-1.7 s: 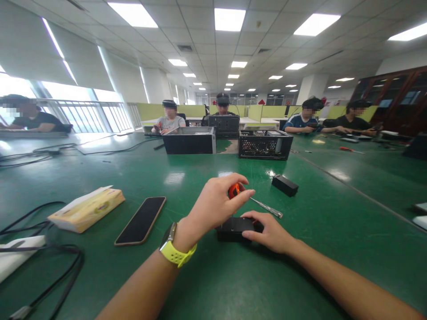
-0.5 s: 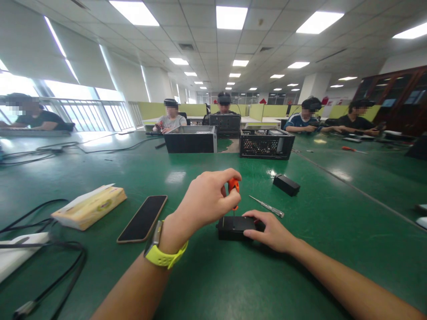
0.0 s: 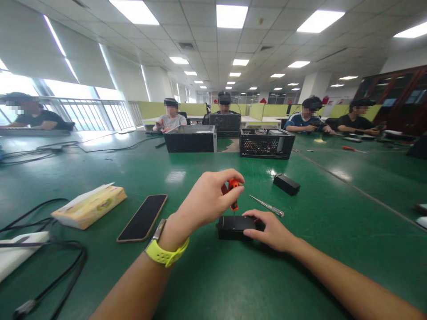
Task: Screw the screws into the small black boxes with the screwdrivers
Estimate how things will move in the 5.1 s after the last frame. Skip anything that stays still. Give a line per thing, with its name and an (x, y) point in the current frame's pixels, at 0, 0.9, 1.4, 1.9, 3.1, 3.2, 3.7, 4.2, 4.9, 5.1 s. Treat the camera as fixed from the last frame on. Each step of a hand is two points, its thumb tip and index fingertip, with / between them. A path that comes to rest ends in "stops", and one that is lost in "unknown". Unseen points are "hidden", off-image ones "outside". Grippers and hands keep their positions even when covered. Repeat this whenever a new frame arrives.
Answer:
left hand: (243, 189)/(245, 186) (237, 191)/(244, 183) (236, 193)/(246, 187) (238, 195)/(246, 186) (249, 193)/(255, 184) (249, 192)/(253, 183) (243, 192)/(246, 176) (243, 193)/(246, 176) (244, 195)/(247, 183) (242, 195)/(247, 183)

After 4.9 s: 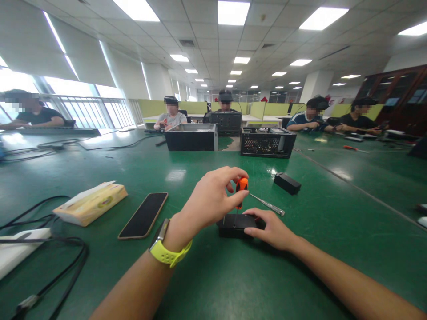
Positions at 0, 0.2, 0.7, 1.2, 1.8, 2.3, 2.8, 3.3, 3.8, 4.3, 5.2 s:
left hand: (246, 193)/(249, 181) (244, 193)/(248, 181) (242, 192)/(248, 179) (245, 191)/(248, 182) (246, 192)/(250, 182) (240, 189)/(247, 174) (246, 189)/(243, 179) (238, 188)/(246, 179) (239, 185)/(243, 175) (239, 186)/(243, 178) (240, 186)/(242, 178)

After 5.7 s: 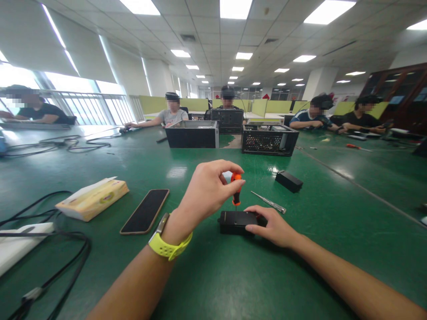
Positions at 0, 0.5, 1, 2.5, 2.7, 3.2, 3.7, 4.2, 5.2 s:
orange-handled screwdriver: (236, 195) (235, 196) (235, 197) (236, 196) (236, 196) (238, 197) (238, 195) (238, 196) (244, 187)
left hand: (243, 182)/(244, 178) (250, 181)/(243, 181) (255, 181)/(230, 187) (240, 184)/(245, 178) (241, 184)/(246, 181) (247, 184)/(245, 180) (237, 185)/(248, 176) (248, 183)/(246, 180) (248, 190)/(255, 175)

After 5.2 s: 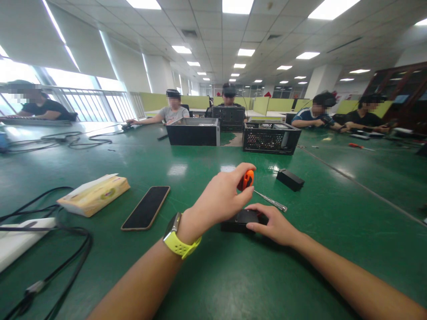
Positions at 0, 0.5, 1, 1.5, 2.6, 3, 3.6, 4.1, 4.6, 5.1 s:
orange-handled screwdriver: (246, 184) (223, 210) (219, 215) (218, 214) stops
thin clear-handled screwdriver: (270, 200) (270, 200) (270, 200) (269, 200) (273, 205) (269, 215) (272, 199) stops
left hand: (251, 188)/(258, 172) (241, 220)/(236, 203) (234, 225)/(232, 212) (234, 224)/(232, 212) (233, 223)/(231, 212) (233, 223)/(231, 210) (233, 223)/(231, 211) (233, 225)/(232, 211) (232, 227)/(231, 209) (231, 223)/(229, 213)
right hand: (248, 226)/(244, 213) (249, 226)/(245, 212) (251, 222)/(246, 208) (275, 203)/(279, 205) (280, 198)/(280, 198) (274, 219)/(271, 216) (275, 202)/(276, 203) (248, 231)/(244, 210) (248, 230)/(245, 214) (248, 230)/(244, 214)

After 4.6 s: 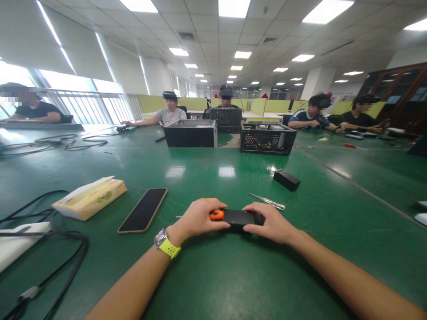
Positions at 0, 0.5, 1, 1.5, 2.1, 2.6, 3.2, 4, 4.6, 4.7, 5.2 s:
orange-handled screwdriver: (213, 215) (212, 215) (211, 212) (208, 209) (209, 211) (209, 211) (192, 191) (207, 176) (215, 186) stops
small black box: (238, 220) (236, 221) (237, 221) (316, 175) (314, 182) (323, 188) stops
small black box: (286, 180) (286, 180) (286, 180) (286, 180) (286, 180) (268, 193) (237, 216) stops
left hand: (229, 227)/(227, 210) (228, 224)/(226, 213) (228, 218)/(225, 208) (225, 212)/(219, 209) (226, 215)/(219, 212) (225, 214)/(219, 210) (200, 188)/(202, 184) (220, 203)/(221, 196) (230, 222)/(228, 207) stops
right hand: (245, 230)/(242, 214) (244, 229)/(240, 215) (244, 227)/(240, 215) (318, 175)/(328, 175) (302, 180)/(320, 175) unknown

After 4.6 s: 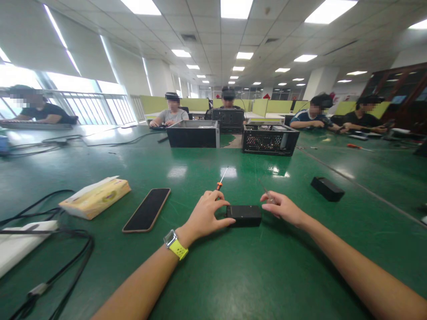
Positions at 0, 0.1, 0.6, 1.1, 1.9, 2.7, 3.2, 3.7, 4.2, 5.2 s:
thin clear-handled screwdriver: (269, 201) (265, 201) (264, 202) (264, 202) (263, 203) (269, 190) (266, 193) stops
left hand: (234, 222)/(232, 207) (234, 221)/(232, 207) (234, 220)/(231, 208) (234, 220)/(231, 208) (234, 220)/(232, 207) (234, 220)/(233, 207) (234, 220)/(233, 207) (234, 220)/(233, 207) (234, 220)/(233, 207) (228, 208)/(232, 196)
right hand: (263, 206)/(262, 202) (260, 216)/(256, 206) (258, 219)/(253, 208) (258, 217)/(254, 207) (258, 218)/(254, 207) (270, 197)/(274, 196) (267, 200)/(264, 200) (267, 202)/(263, 201) (271, 197)/(263, 191) (270, 200)/(269, 192)

